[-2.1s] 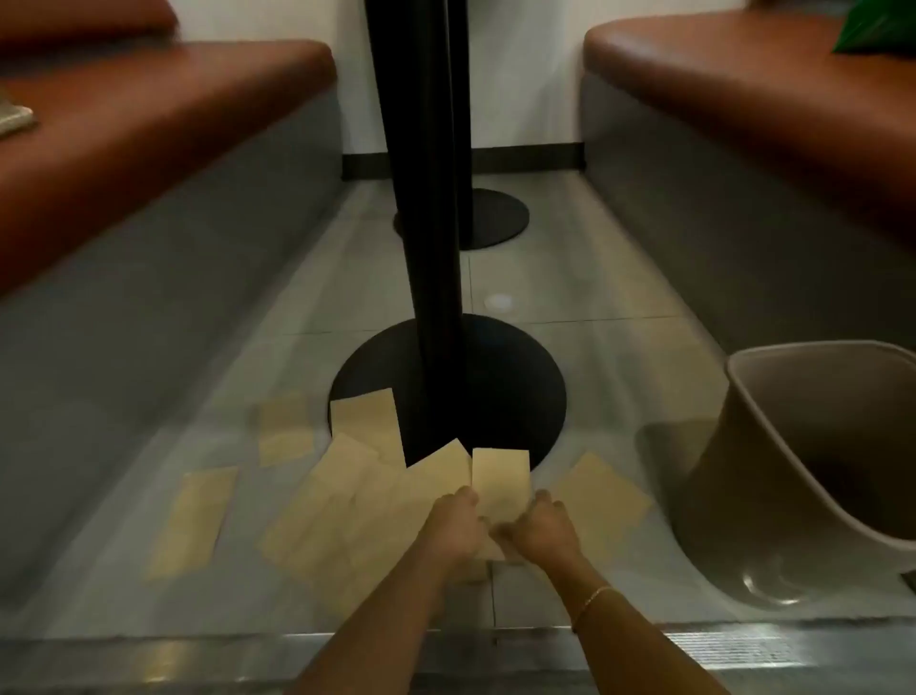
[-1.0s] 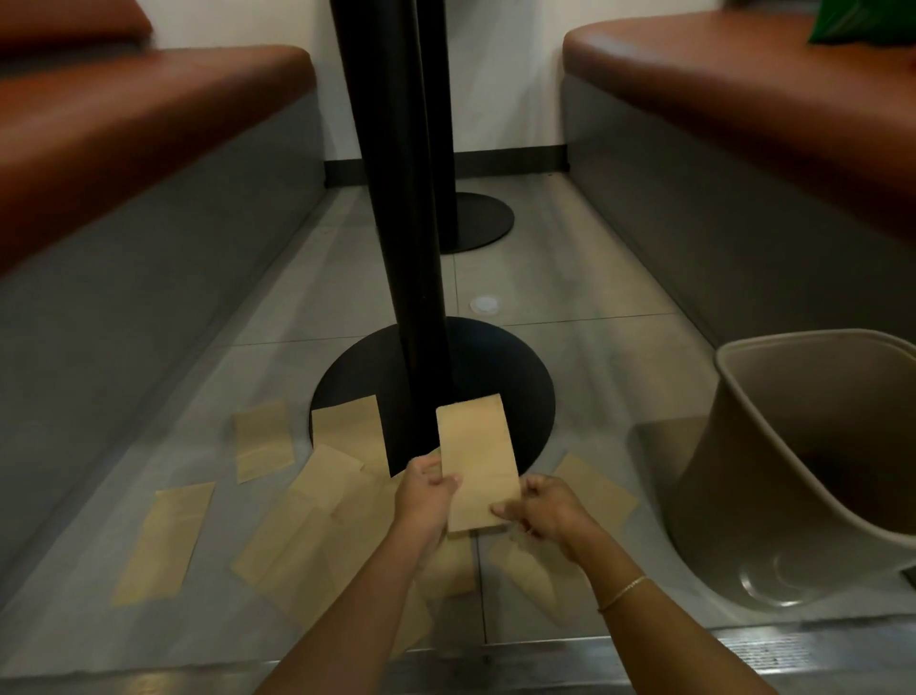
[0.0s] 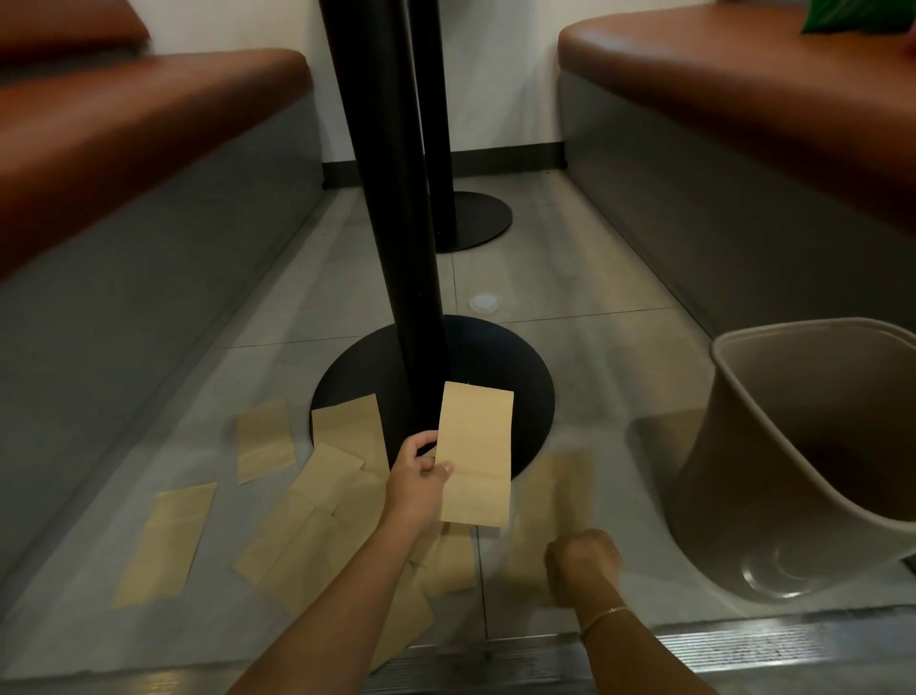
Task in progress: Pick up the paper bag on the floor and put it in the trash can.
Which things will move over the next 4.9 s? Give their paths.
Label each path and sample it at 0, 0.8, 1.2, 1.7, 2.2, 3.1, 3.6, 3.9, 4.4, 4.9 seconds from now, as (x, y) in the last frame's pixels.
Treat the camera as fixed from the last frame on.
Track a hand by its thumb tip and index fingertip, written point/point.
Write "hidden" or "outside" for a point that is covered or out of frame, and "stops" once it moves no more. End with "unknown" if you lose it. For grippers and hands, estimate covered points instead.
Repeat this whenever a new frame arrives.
brown paper bag: (475, 454) (634, 328) (860, 367) (856, 420) (851, 473) stops
brown paper bag: (555, 513) (659, 260) (878, 302) hidden hidden hidden hidden hidden hidden hidden
bunch of brown paper bags: (315, 552) (315, 552) (315, 552) (315, 552) (315, 552) (315, 552) (251, 491) (215, 503) (248, 493) (214, 507)
left hand: (447, 459)/(441, 433) (600, 350)/(594, 344) (633, 346)/(634, 345) (566, 395)/(567, 393) (381, 472)/(387, 471) (345, 475)/(319, 431) (296, 468)/(287, 459) (263, 479)/(254, 477) (309, 462)/(313, 461) (254, 479)/(252, 476)
right hand: (560, 548)/(572, 549) (679, 331)/(673, 311) outside/(914, 371) (809, 338)/(835, 301) (453, 525)/(457, 504) (414, 418)/(410, 407) (362, 524)/(394, 469) (395, 572)/(406, 546) (372, 440)/(361, 450) (362, 583)/(384, 545)

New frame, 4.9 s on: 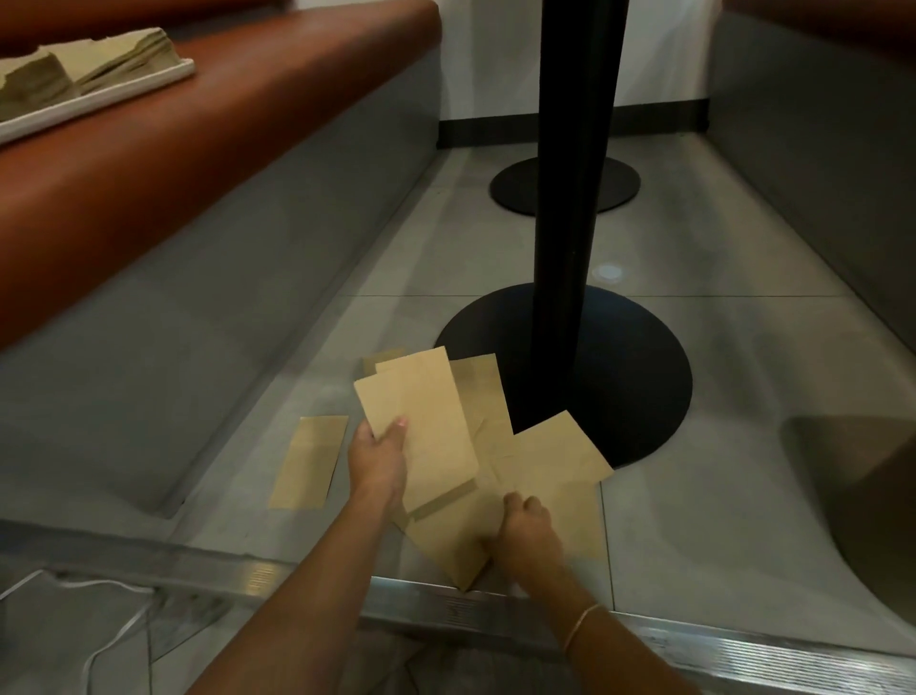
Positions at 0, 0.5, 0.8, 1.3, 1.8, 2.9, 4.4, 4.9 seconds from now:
bunch of brown paper bags: (422, 430) (407, 428) (501, 425) (740, 382) outside hidden hidden hidden
bunch of brown paper bags: (558, 459) (558, 459) (558, 459) (558, 459) (558, 459) (549, 476) (559, 427) (554, 439)
left hand: (402, 416)/(397, 414) (388, 414)/(386, 413) (480, 408)/(480, 401) (677, 353)/(668, 343) (795, 329)/(810, 323) (530, 499)/(524, 454) (534, 406)/(511, 387) (434, 465)/(403, 426)
right hand: (488, 531)/(506, 500) (510, 493)/(502, 489) (559, 388)/(546, 390) (726, 338)/(704, 311) outside (574, 507)/(577, 502) (571, 422)/(578, 396) (566, 433)/(578, 409)

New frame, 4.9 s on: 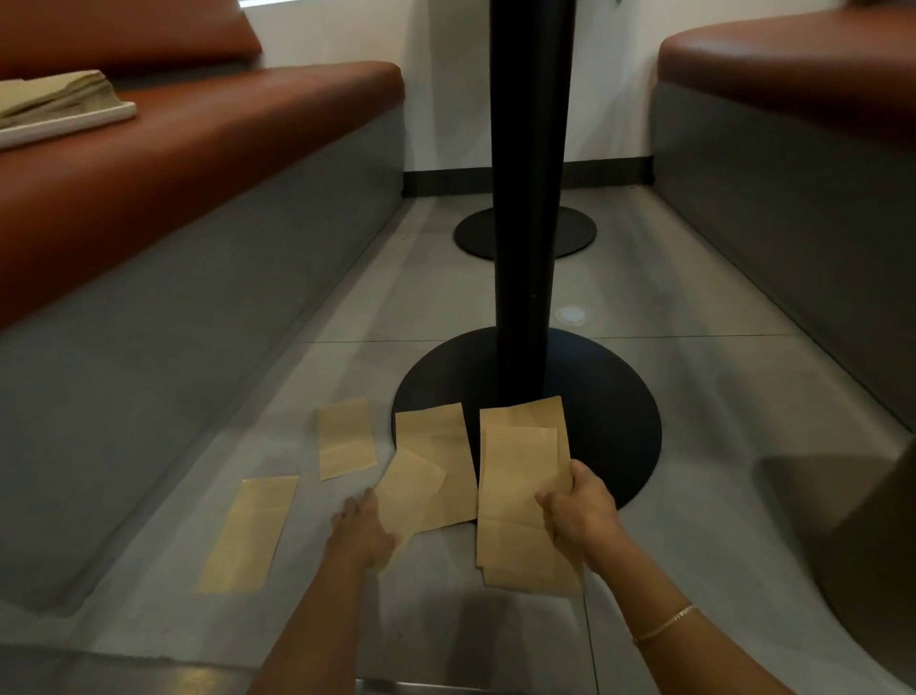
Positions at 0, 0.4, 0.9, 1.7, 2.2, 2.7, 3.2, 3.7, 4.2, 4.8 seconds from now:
bunch of brown paper bags: (525, 494) (527, 488) (554, 458) outside outside outside hidden hidden hidden hidden
small brown paper bag: (401, 502) (416, 518) (532, 441) outside hidden hidden hidden hidden hidden hidden
large brown paper bag: (438, 459) (438, 459) (438, 459) (438, 459) (438, 459) (438, 459) (444, 470) (447, 466) (429, 453) (406, 452)
narrow brown paper bag: (249, 535) (249, 535) (249, 535) (249, 535) (249, 535) (249, 535) (249, 535) (249, 535) (249, 535) (270, 534)
left hand: (397, 529)/(362, 484) (398, 511)/(389, 506) (524, 456)/(515, 442) (674, 361)/(674, 361) (805, 380)/(807, 376) (543, 465)/(546, 460) (367, 507)/(369, 501) (371, 491)/(369, 483) (396, 461)/(396, 449) (263, 532)/(213, 539)
right hand: (538, 488)/(550, 460) (538, 484)/(553, 457) (576, 437)/(566, 432) outside outside (662, 383)/(652, 361) (471, 487)/(495, 467) (458, 487)/(482, 478) (430, 450)/(443, 435) (407, 450)/(421, 433)

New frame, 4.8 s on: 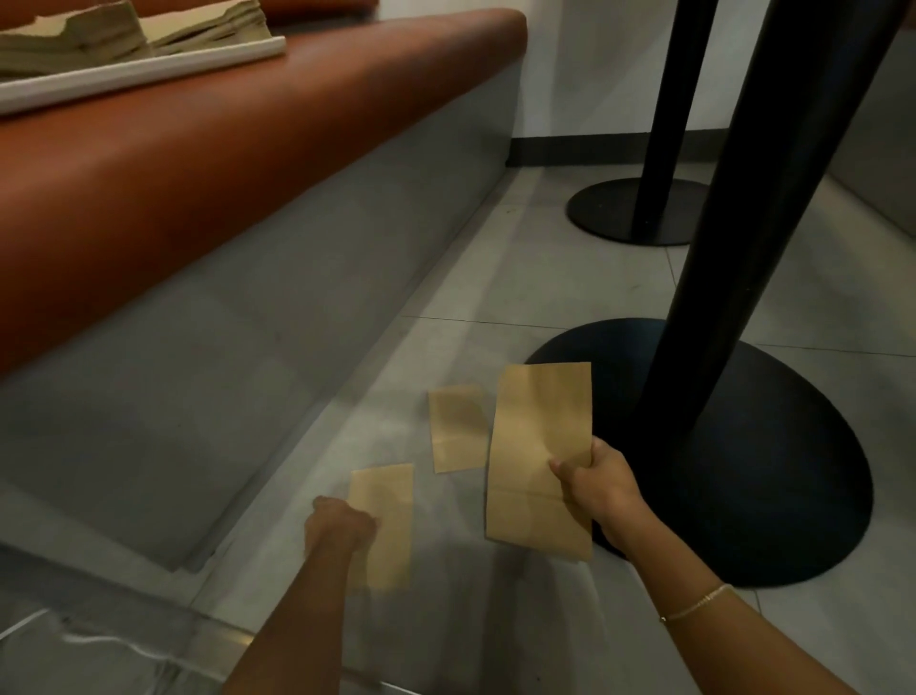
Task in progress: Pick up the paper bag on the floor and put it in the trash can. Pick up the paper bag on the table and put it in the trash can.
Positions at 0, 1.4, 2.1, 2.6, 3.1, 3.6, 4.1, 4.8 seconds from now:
large brown paper bag: (541, 459) (601, 451) (691, 455) (884, 442) outside hidden hidden hidden
narrow brown paper bag: (382, 524) (602, 470) (654, 466) (812, 459) outside hidden hidden hidden
small brown paper bag: (459, 428) (459, 431) (604, 343) (775, 407) outside hidden hidden hidden
left hand: (373, 519)/(323, 517) (460, 518)/(449, 494) (580, 412)/(581, 415) (770, 479)/(719, 483) outside unknown
right hand: (550, 459)/(560, 439) (601, 459)/(617, 429) (711, 430)/(706, 415) (826, 431)/(832, 404) outside unknown

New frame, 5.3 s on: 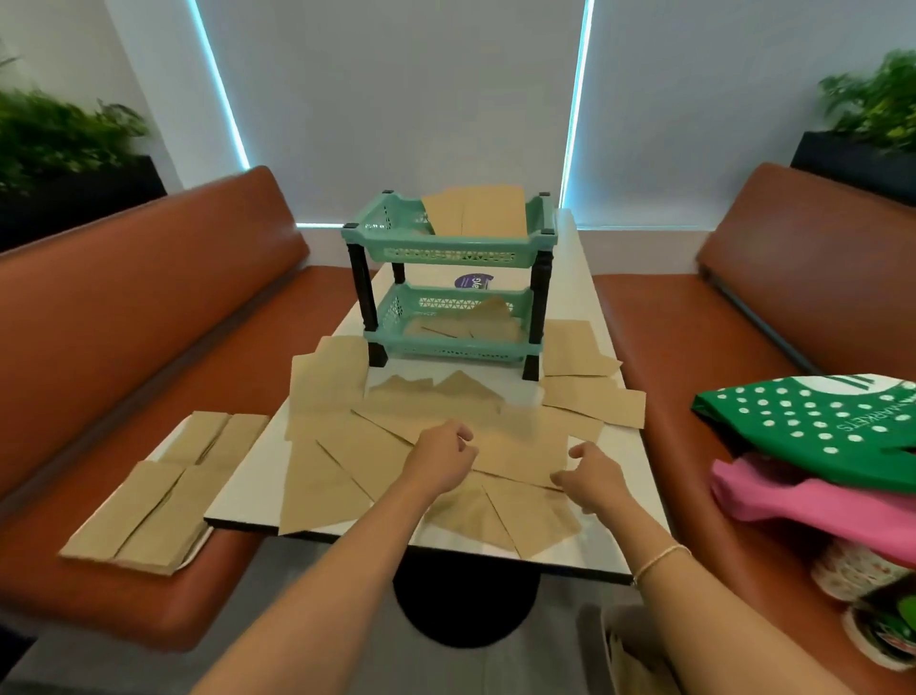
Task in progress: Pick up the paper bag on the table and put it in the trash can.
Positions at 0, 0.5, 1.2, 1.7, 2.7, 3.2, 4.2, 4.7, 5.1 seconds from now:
stack of brown paper bags: (515, 447) (515, 447) (522, 375) (490, 319) (345, 342) (393, 340) (332, 354) (355, 365) (384, 375)
large brown paper bag: (369, 451) (369, 451) (369, 451) (369, 451) (369, 451) (369, 451) (390, 460) (373, 365) (386, 376)
left hand: (474, 442)/(469, 433) (476, 416)/(477, 405) (480, 410)/(470, 385) (482, 326)/(485, 315) (325, 341)/(322, 334) (363, 319)/(377, 329) (316, 342)/(309, 341) (339, 358)/(337, 355) (375, 362)/(368, 363)
right hand: (550, 473)/(571, 452) (521, 454)/(571, 444) (539, 338)/(539, 342) (499, 267)/(498, 264) (451, 326)/(447, 327) (429, 348)/(433, 343) (393, 472)/(428, 427) (399, 349)/(388, 354) (396, 356)/(402, 358)

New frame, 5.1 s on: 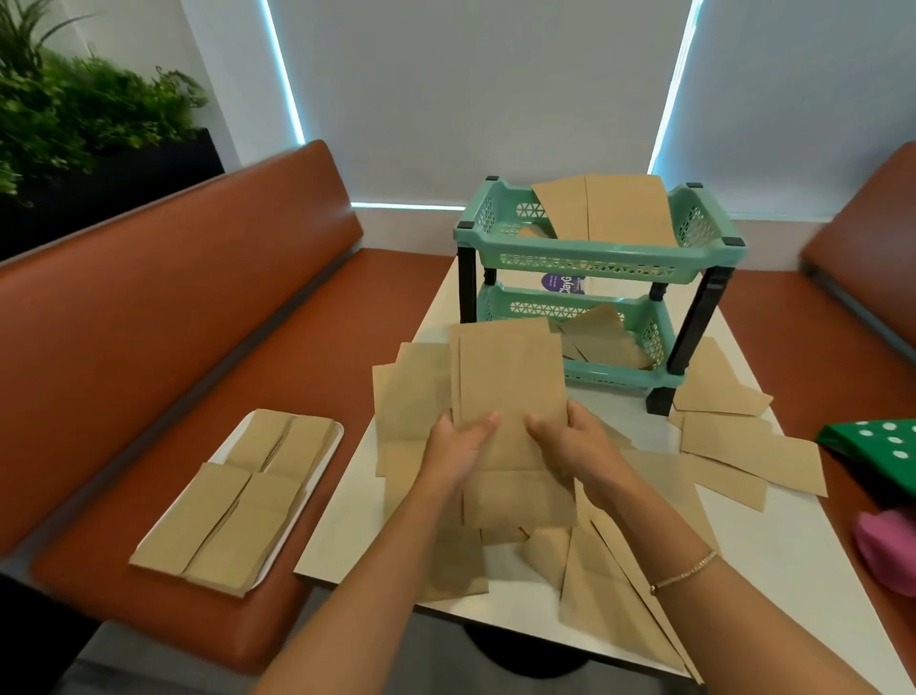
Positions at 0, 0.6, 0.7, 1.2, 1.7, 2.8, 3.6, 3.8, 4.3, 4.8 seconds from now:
stack of brown paper bags: (512, 426) (487, 471) (484, 478) (474, 505) (523, 445) outside outside outside hidden hidden
large brown paper bag: (512, 426) (488, 472) (484, 479) (474, 505) (522, 444) outside hidden hidden hidden hidden
large brown paper bag: (455, 562) (431, 539) (430, 536) (456, 517) (516, 452) outside hidden hidden hidden hidden
left hand: (499, 407)/(480, 401) (439, 497)/(378, 471) (428, 494)/(376, 472) (427, 482)/(410, 491) (492, 399)/(498, 393) outside outside outside (688, 519)/(672, 501) (625, 513)/(609, 496)
right hand: (530, 404)/(530, 401) (506, 461)/(512, 446) (503, 465)/(508, 451) (489, 488)/(502, 474) (540, 435)/(540, 414) outside outside outside (711, 541)/(734, 510) (672, 561)/(709, 545)

